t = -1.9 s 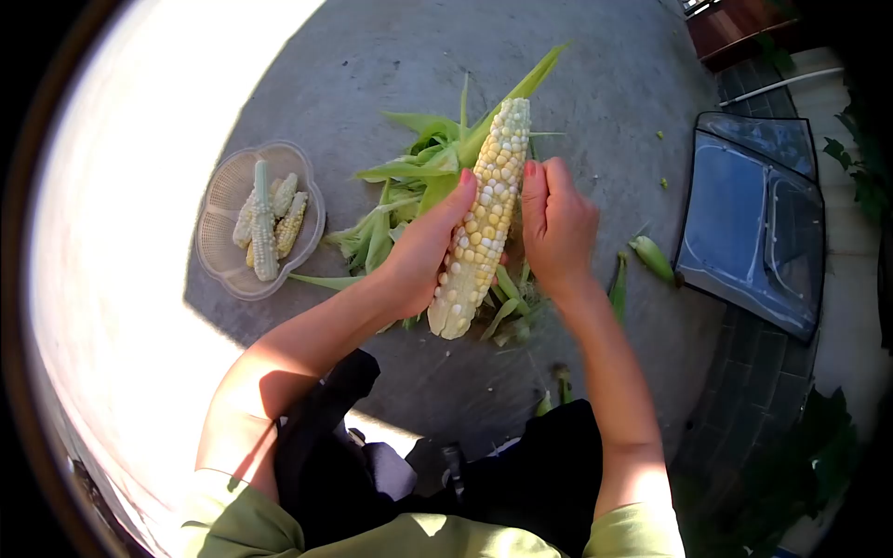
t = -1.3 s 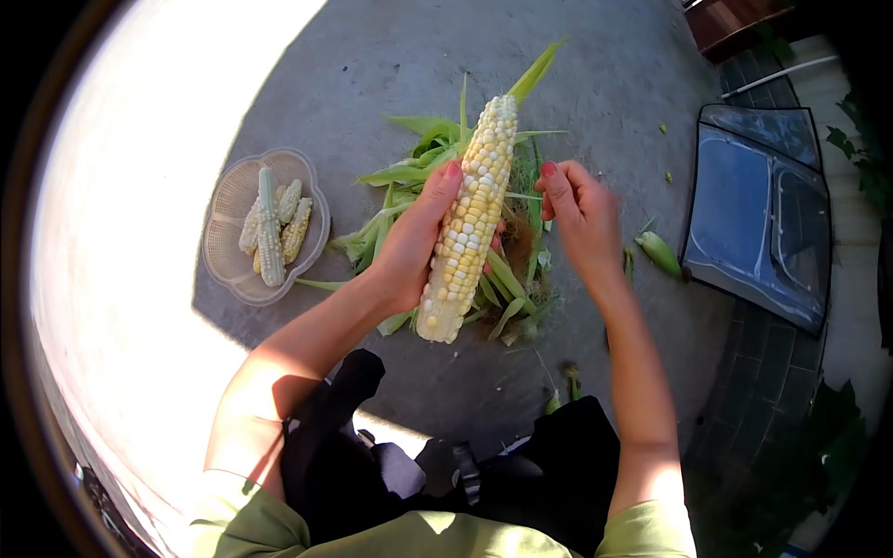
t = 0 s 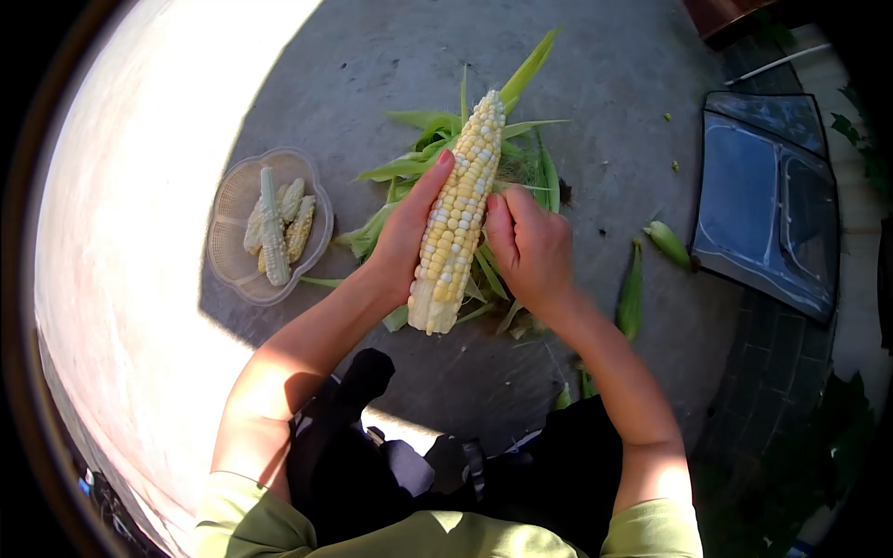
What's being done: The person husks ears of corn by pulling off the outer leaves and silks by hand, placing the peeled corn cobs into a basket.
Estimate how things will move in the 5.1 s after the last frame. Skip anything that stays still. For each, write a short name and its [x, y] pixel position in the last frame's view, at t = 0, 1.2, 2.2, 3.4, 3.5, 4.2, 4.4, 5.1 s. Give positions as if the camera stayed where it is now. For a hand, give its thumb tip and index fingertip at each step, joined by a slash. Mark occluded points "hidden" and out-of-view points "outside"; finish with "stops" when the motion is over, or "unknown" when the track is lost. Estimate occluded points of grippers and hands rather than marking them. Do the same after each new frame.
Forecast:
long peeled corn cob: [456, 213] [411, 204] [390, 167] [471, 252] [471, 250] [230, 231] [238, 243] [242, 239]
left hand: [438, 148]/[480, 169] [417, 133]/[461, 144] [376, 112]/[417, 125] [466, 191]/[505, 218] [466, 187]/[505, 213] [230, 201]/[205, 197] [242, 215]/[212, 204] [254, 161]/[255, 158]
right hand: [488, 200]/[500, 216] [470, 249]/[479, 259] [476, 258]/[486, 277] [586, 137]/[567, 156] [565, 156]/[551, 186] [632, 273]/[638, 272] [638, 300]/[646, 293] [636, 281]/[640, 277]

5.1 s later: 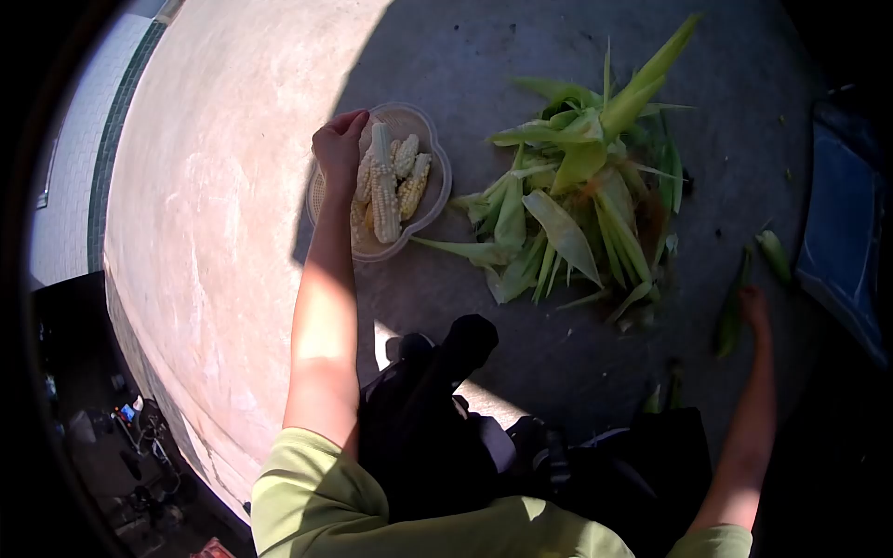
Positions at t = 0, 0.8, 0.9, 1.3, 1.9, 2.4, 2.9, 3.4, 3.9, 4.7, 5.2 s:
small stubby ear of corn: [731, 315] [736, 293] [752, 250] [648, 211] [624, 242] [623, 254] [608, 252] [618, 215] [612, 151] [675, 225] [653, 225]
left hand: [365, 114]/[365, 111] [664, 295]/[672, 280] [682, 272]/[679, 252] [653, 173]/[635, 177] [627, 215]/[618, 213] [631, 222]/[618, 224] [622, 227]/[612, 224] [611, 141]/[624, 137] [511, 52]/[519, 52] [700, 76]/[709, 96] [617, 107]/[602, 101]
right hand: [739, 291]/[743, 287] [722, 303]/[741, 294] [736, 272]/[752, 249] [639, 265]/[668, 204] [637, 216]/[644, 206] [637, 223]/[642, 213] [628, 218]/[626, 206] [682, 156]/[667, 159] [764, 228]/[749, 257] [633, 244]/[658, 204] [645, 247]/[660, 204]

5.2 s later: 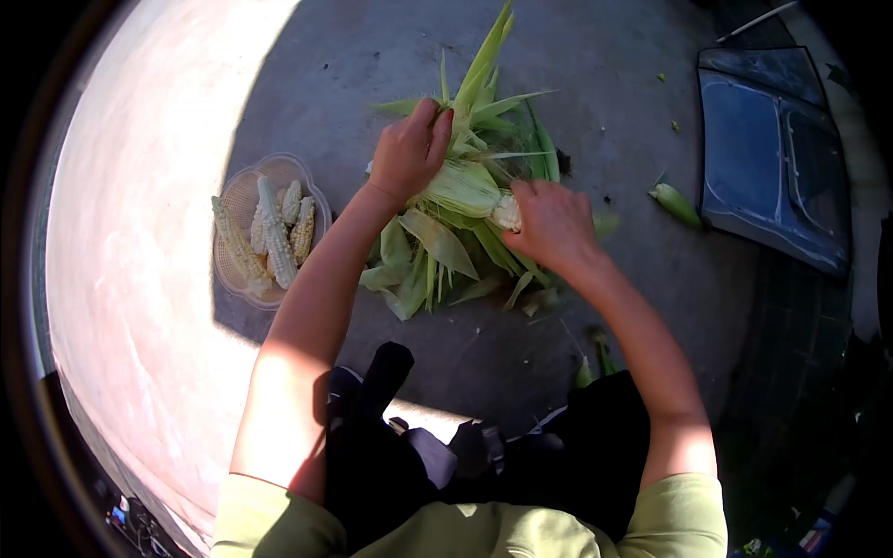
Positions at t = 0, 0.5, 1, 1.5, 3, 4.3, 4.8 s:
small stubby ear of corn: [511, 211] [513, 219] [511, 236] [521, 255] [527, 240] [530, 224] [524, 245]
bunch of corn husks with pale silk: hidden hidden hidden [426, 264] [422, 253] [392, 244] [395, 253]
left hand: [450, 113]/[438, 111] [501, 253]/[491, 208] [504, 255]/[491, 227] [487, 275]/[484, 236] [479, 289]/[490, 235] [493, 218]/[499, 204] [495, 250]/[497, 229]
right hand: [513, 233]/[520, 189] [530, 213]/[520, 188] [526, 233]/[519, 213] [511, 270]/[505, 223] [510, 259]/[506, 232] [524, 249]/[526, 228] [524, 254]/[535, 233]

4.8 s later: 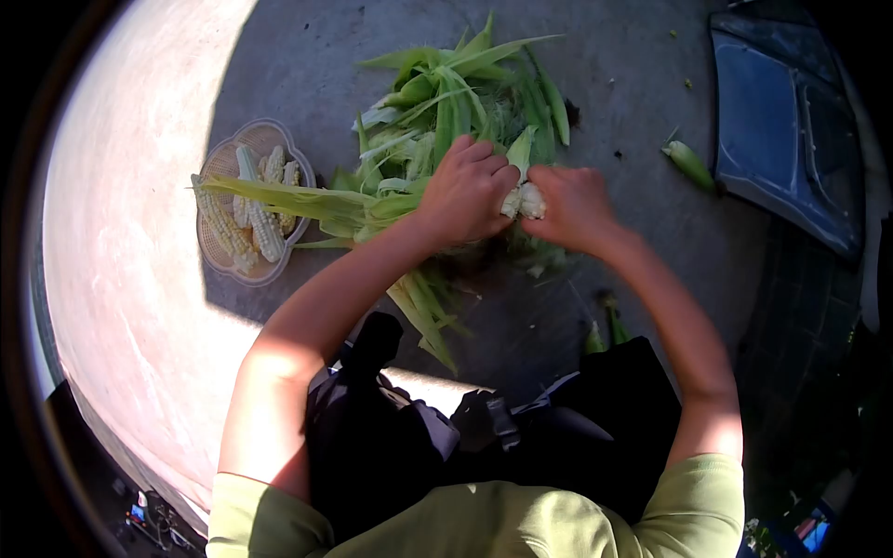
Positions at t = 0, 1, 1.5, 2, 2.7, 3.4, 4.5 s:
small stubby ear of corn: [532, 202] [558, 126] [541, 154] [529, 159] [468, 138] [474, 174] [452, 174]
bunch of corn husks with pale silk: [384, 216] [309, 242] stops
left hand: [498, 208]/[500, 185] [531, 168]/[515, 218] [526, 135]/[501, 145] [451, 88]/[458, 64] [479, 150]/[484, 118] [467, 189]/[481, 138] [429, 144]/[477, 153]
right hand: [531, 213]/[543, 188] [580, 95]/[565, 71] [562, 105]/[525, 102] [545, 116]/[516, 117] [514, 134]/[528, 146] [535, 105]/[550, 119] [489, 128]/[503, 136]

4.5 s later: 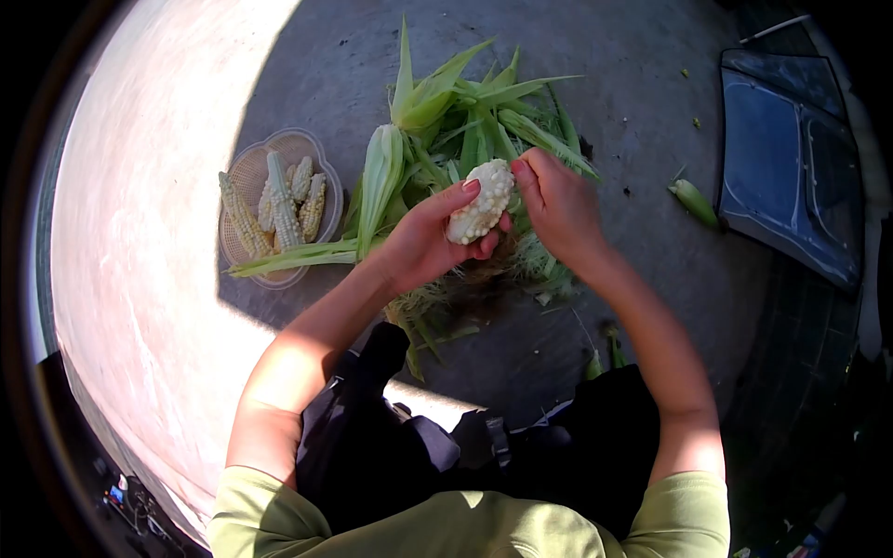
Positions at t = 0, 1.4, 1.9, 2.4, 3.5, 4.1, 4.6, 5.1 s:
small stubby ear of corn: [480, 201] [465, 168] [440, 152] [253, 134] hidden hidden [255, 188] [255, 188]
ear of yellow corn with brown silk: [594, 367] [594, 367] [594, 367] [594, 367] [594, 367] [594, 367] [598, 337] [569, 243]
bunch of corn husks with pale silk: [346, 251] [346, 251] [346, 251] [346, 251] [346, 251] [346, 251] [333, 254] [400, 298]
left hand: [462, 172]/[503, 184] [450, 156]/[463, 159] [421, 137]/[437, 144] [269, 126]/[258, 131] [290, 163]/[286, 164] [291, 135]/[288, 137] [417, 263]/[398, 219] [433, 268]/[425, 218]
right hand: [515, 163]/[525, 170] [476, 197]/[464, 222] [463, 199]/[468, 186] [562, 200]/[571, 198] [612, 384]/[618, 377] [602, 385]/[609, 373] [600, 349]/[605, 334] [637, 193]/[606, 191]

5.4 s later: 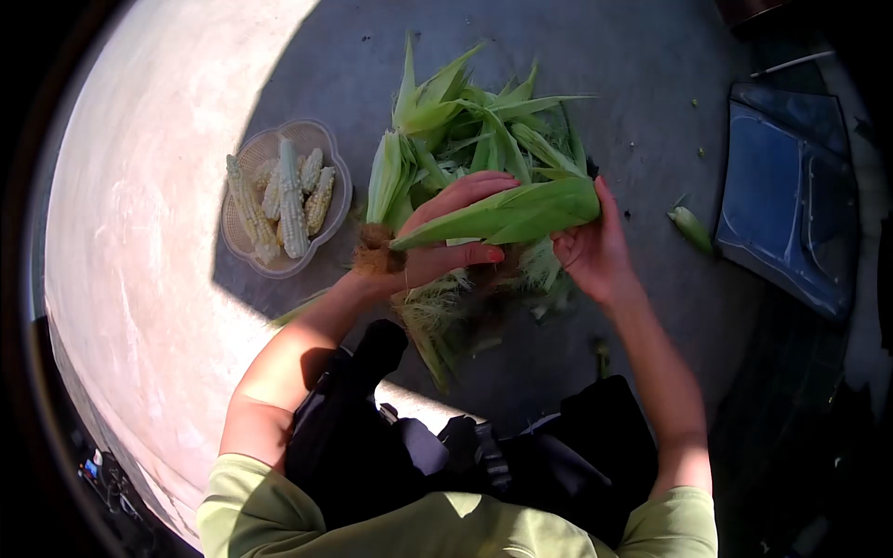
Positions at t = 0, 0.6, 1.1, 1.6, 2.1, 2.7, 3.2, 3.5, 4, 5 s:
ear of yellow corn with brown silk: [509, 215] [490, 232] [477, 240] [483, 235] [482, 236] [626, 354] [616, 255] [472, 115] [418, 110] [449, 162]
corn husks with brown silk: hidden hidden hidden hidden hidden [604, 253] [627, 194] [531, 189] [490, 234] [490, 234]
left hand: [496, 252]/[516, 196] [515, 193]/[516, 171] [498, 202]/[490, 191] [487, 173]/[496, 179] [488, 166]/[495, 165] [300, 97]/[309, 96] [558, 264]/[573, 193] [479, 72]/[494, 95] [391, 30]/[412, 60] [449, 105]/[470, 138]
right hand: [608, 179]/[555, 199] [531, 187]/[538, 185] [514, 196]/[514, 186] [519, 193]/[519, 183] [536, 176]/[534, 170] [693, 239]/[686, 252] [697, 144]/[691, 151] [597, 108]/[591, 116] [566, 243]/[585, 218] [510, 296]/[500, 251]

